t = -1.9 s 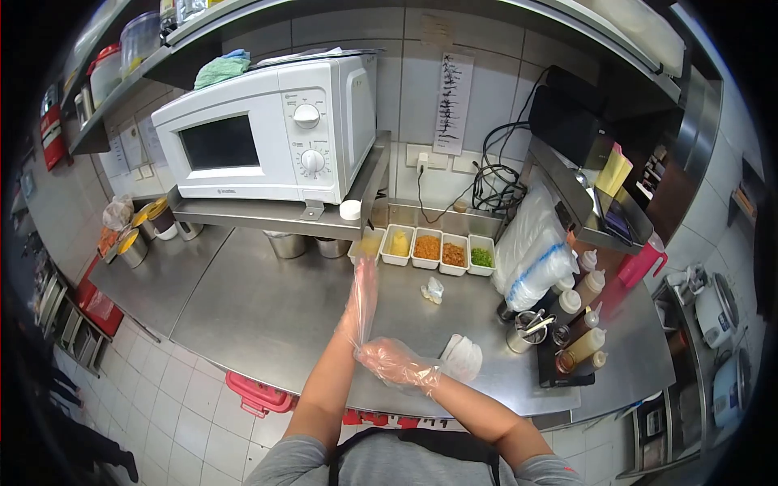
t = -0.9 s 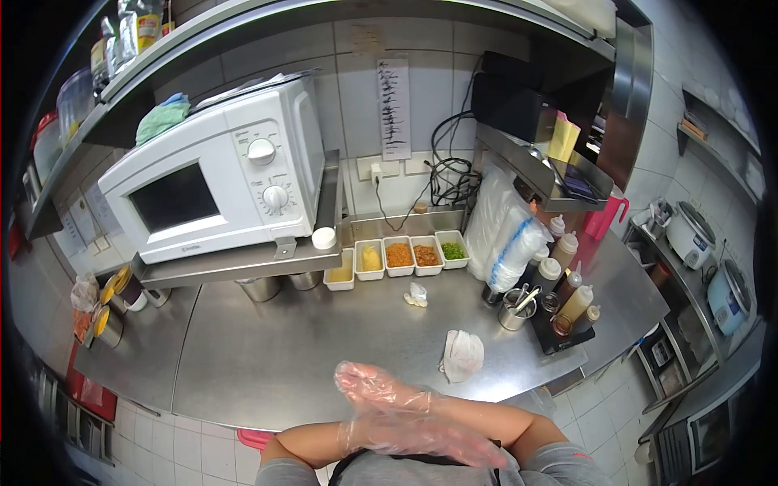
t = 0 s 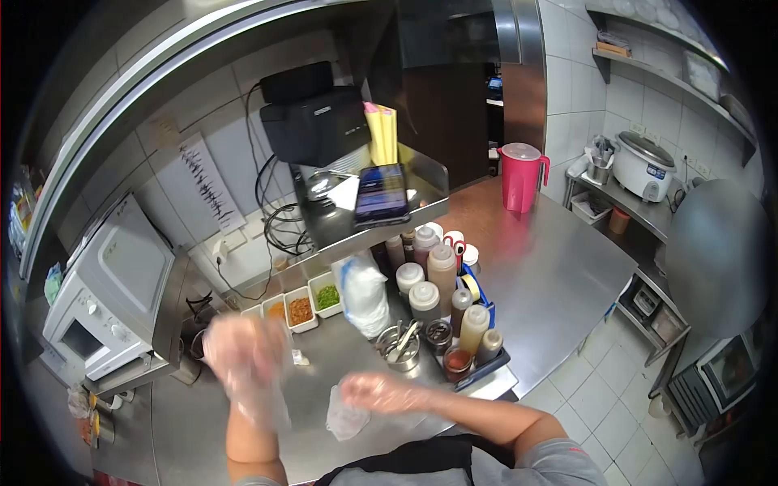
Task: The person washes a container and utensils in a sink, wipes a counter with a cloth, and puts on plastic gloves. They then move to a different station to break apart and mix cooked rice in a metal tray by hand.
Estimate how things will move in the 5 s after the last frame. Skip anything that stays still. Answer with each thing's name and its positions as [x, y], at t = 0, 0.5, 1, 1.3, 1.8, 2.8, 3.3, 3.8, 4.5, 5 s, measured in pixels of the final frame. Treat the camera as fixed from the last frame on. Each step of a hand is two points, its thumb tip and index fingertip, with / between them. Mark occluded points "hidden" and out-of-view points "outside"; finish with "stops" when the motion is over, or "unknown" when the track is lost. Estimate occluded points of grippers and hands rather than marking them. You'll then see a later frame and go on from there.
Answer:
left hand: [239, 351]/[256, 368] [337, 208]/[338, 227] [396, 155]/[371, 152] [408, 158]/[365, 167] [422, 168]/[382, 163] [427, 168]/[379, 164] [423, 169]/[382, 164] [425, 171]/[386, 163] [428, 165]/[384, 162] [427, 148]/[376, 148]
right hand: [347, 400]/[347, 400] [459, 197]/[455, 201] [434, 194]/[429, 197] [469, 216]/[465, 220] [500, 236]/[496, 239] [416, 182]/[412, 179] [409, 181]/[408, 180] [413, 162]/[410, 166] stops

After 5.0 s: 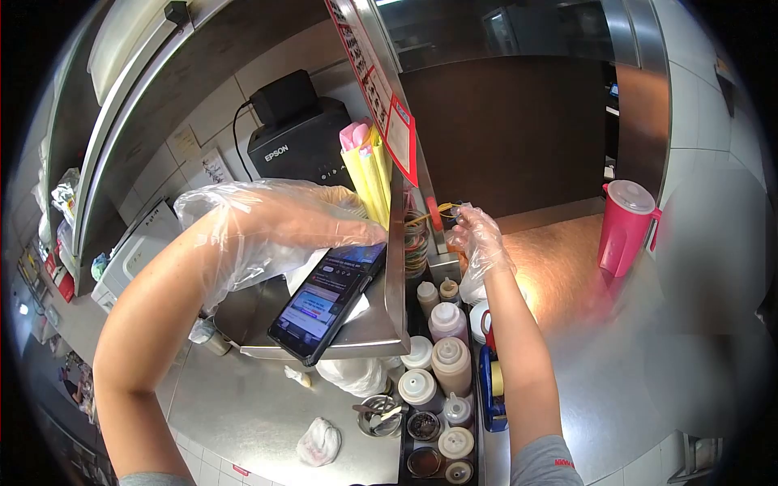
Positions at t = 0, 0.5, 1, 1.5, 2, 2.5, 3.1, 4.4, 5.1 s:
yellow rubber band: [446, 208] hidden hidden hidden hidden [409, 236] [249, 423] hidden hidden
blue rubber band: hidden hidden hidden hidden hidden [422, 232] [252, 432] [252, 439] hidden
left hand: [389, 239]/[350, 208] [385, 246]/[364, 217] [347, 263]/[374, 260] [376, 285]/[366, 270] [373, 278]/[381, 268] [311, 273]/[313, 190] [241, 432]/[253, 428] [250, 442]/[255, 438] [173, 466]/[215, 461]
right hand: [464, 208]/[464, 212] [464, 211]/[465, 212] [467, 216]/[466, 218] [474, 220]/[473, 221] [473, 223]/[472, 224] [477, 271]/[455, 270] [260, 438]/[260, 438] [228, 459]/[223, 416] [257, 441]/[258, 443]

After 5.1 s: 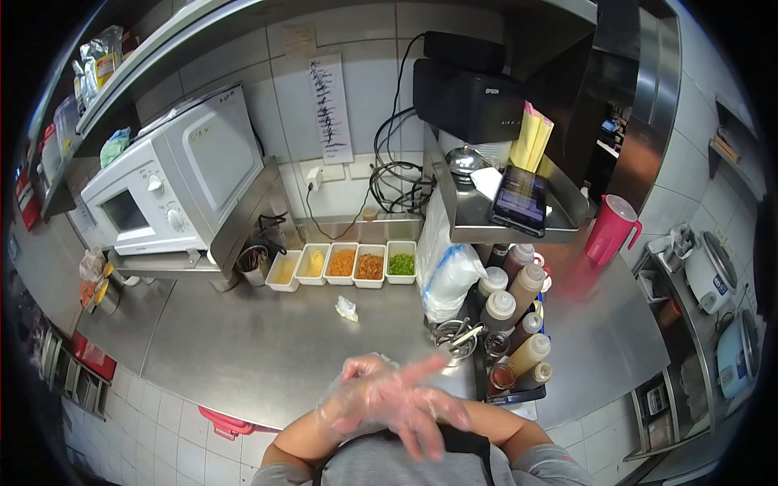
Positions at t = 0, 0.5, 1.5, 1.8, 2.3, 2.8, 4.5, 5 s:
white cloth: [380, 378] [380, 378] [334, 381] [351, 352] [361, 343] hidden hidden hidden
left hand: [344, 413]/[445, 361] [375, 427]/[447, 389] [279, 387]/[283, 410] [315, 440]/[320, 440] outside outside [108, 452]/[113, 456] [101, 451]/[105, 455]
right hand: [347, 374]/[345, 378] [383, 384]/[380, 386] [336, 403]/[332, 372] [351, 365]/[344, 340] [352, 341]/[355, 318] [194, 421]/[202, 404] [115, 383]/[120, 382] [94, 376]/[97, 378]

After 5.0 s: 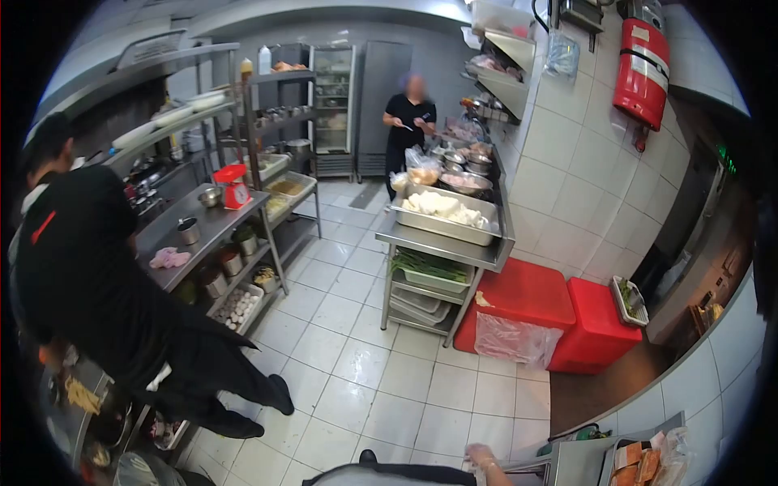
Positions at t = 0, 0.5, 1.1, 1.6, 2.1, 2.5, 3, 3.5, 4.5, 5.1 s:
left hand: [295, 482]/[293, 482] [365, 340]/[364, 336] [383, 255]/[382, 253] [432, 206]/[433, 193] [449, 204]/[443, 189] [455, 208]/[457, 194] [446, 189]/[444, 192] [415, 205]/[417, 196] [437, 191]/[438, 194] [418, 187]/[418, 186]
right hand: [461, 458]/[459, 461] [480, 415]/[477, 421] [441, 215]/[443, 202] [444, 206]/[444, 193] [454, 200]/[454, 202] [460, 206]/[451, 208] [448, 204]/[448, 210] [432, 208]/[425, 196] [440, 201]/[437, 209] [432, 192]/[428, 186]

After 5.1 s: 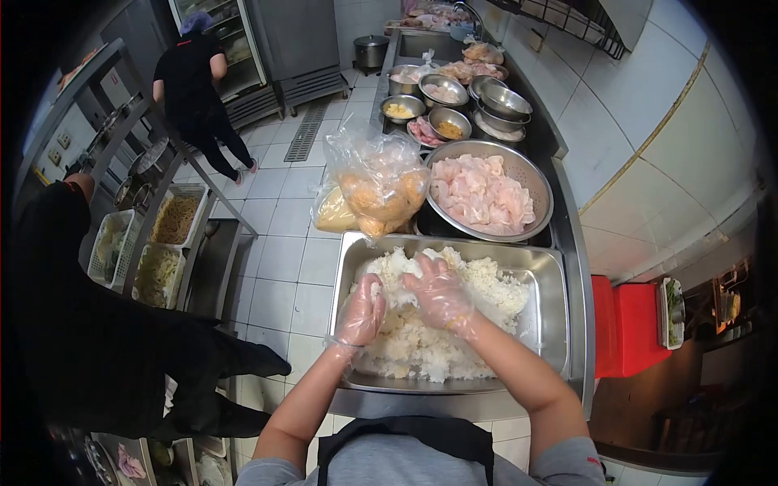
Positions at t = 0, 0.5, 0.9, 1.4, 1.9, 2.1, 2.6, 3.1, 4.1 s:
cooked white rice: [434, 313] [436, 315] [436, 340] [436, 341] [441, 339] [432, 339] stops
left hand: [382, 295]/[381, 285] [399, 294]/[378, 261] [398, 305]/[385, 285] [400, 327]/[398, 312] [387, 333]/[384, 313] [383, 318]/[376, 302] [402, 317]/[368, 301] [389, 342]/[386, 308] [371, 364]/[349, 344]
right hand: [424, 305]/[408, 278] [429, 303]/[417, 264] [438, 365]/[445, 323] [452, 345]/[464, 319] [404, 371]/[387, 323] [392, 348]/[376, 302] [394, 313]/[402, 302] [405, 332]/[413, 319] [373, 350]/[361, 309]

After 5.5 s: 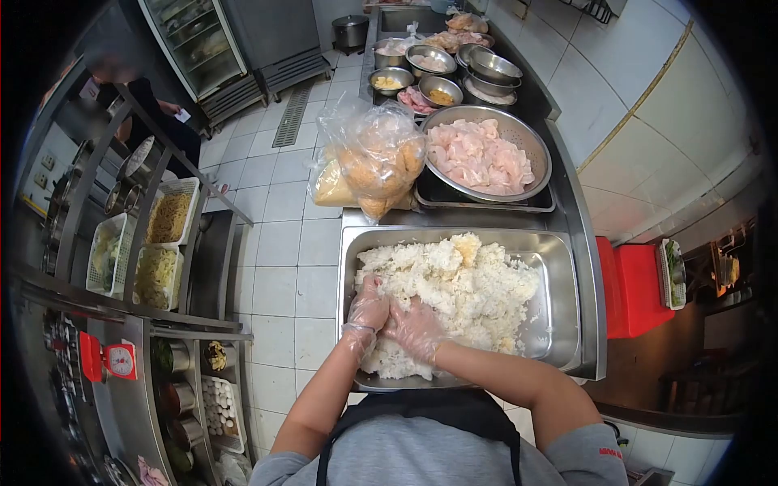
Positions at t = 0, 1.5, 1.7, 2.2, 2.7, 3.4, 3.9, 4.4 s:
left hand: [385, 294]/[377, 283] [400, 268]/[397, 252] [429, 274]/[416, 257] [447, 275]/[437, 243] [414, 295]/[413, 282] [421, 295]/[408, 263] [403, 289]/[401, 269] [402, 297]/[402, 267]
right hand: [395, 328]/[389, 308] [460, 275]/[473, 235] [449, 276]/[453, 243] [436, 267]/[437, 247] [460, 299]/[470, 276] [418, 300]/[406, 267] [429, 290]/[434, 268] [482, 337]/[483, 290]

